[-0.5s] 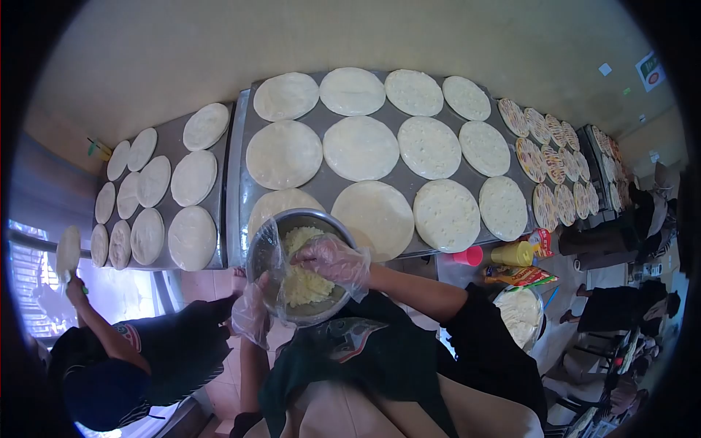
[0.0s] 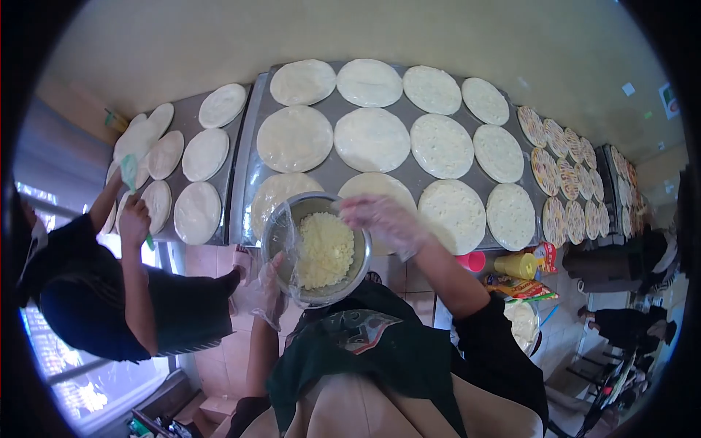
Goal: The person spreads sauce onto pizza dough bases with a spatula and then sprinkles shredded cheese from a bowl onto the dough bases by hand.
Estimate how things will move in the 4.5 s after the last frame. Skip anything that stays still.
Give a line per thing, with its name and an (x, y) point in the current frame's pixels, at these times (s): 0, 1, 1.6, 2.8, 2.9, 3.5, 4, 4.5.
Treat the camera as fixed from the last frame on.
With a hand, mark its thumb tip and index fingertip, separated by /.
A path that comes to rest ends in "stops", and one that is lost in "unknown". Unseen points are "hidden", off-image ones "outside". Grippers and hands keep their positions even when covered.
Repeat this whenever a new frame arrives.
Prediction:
steel bowl of shredded cheese: (317, 249) (293, 262) (289, 267) (278, 278) (277, 277) (277, 275) (283, 273) (286, 271)
left hand: (280, 256)/(281, 251) (254, 281)/(262, 270) (250, 288)/(255, 277) (244, 302)/(250, 290) (244, 303)/(249, 290) (242, 299)/(248, 287) (247, 295)/(254, 284) (251, 292)/(258, 282)
right hand: (354, 214)/(344, 209) (409, 213)/(409, 210) (401, 234)/(397, 231) (358, 226)/(347, 225) (356, 227)/(348, 226) (343, 206)/(337, 204) (354, 184)/(346, 180) (357, 179)/(352, 177)

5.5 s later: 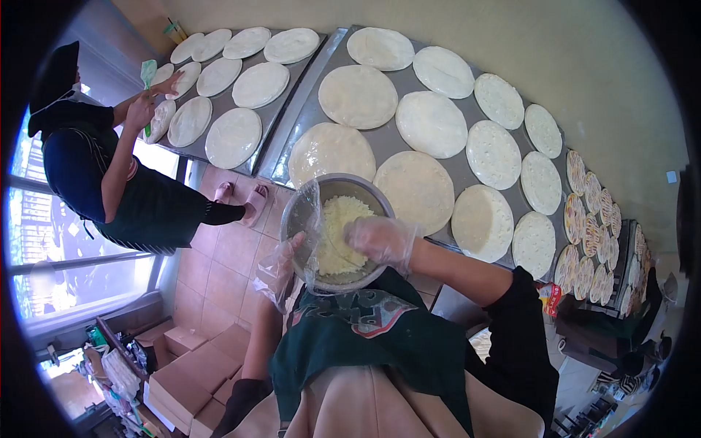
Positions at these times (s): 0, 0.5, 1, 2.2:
steel bowl of shredded cheese: (337, 232) (347, 225) (317, 206) (299, 172)
left hand: (298, 234)/(306, 231) (308, 225)/(316, 222) (273, 216)/(281, 207) (256, 178)/(264, 171)
right hand: (358, 249)/(347, 243) (385, 195)/(376, 191) (430, 192)/(427, 186) (410, 176)/(407, 175)

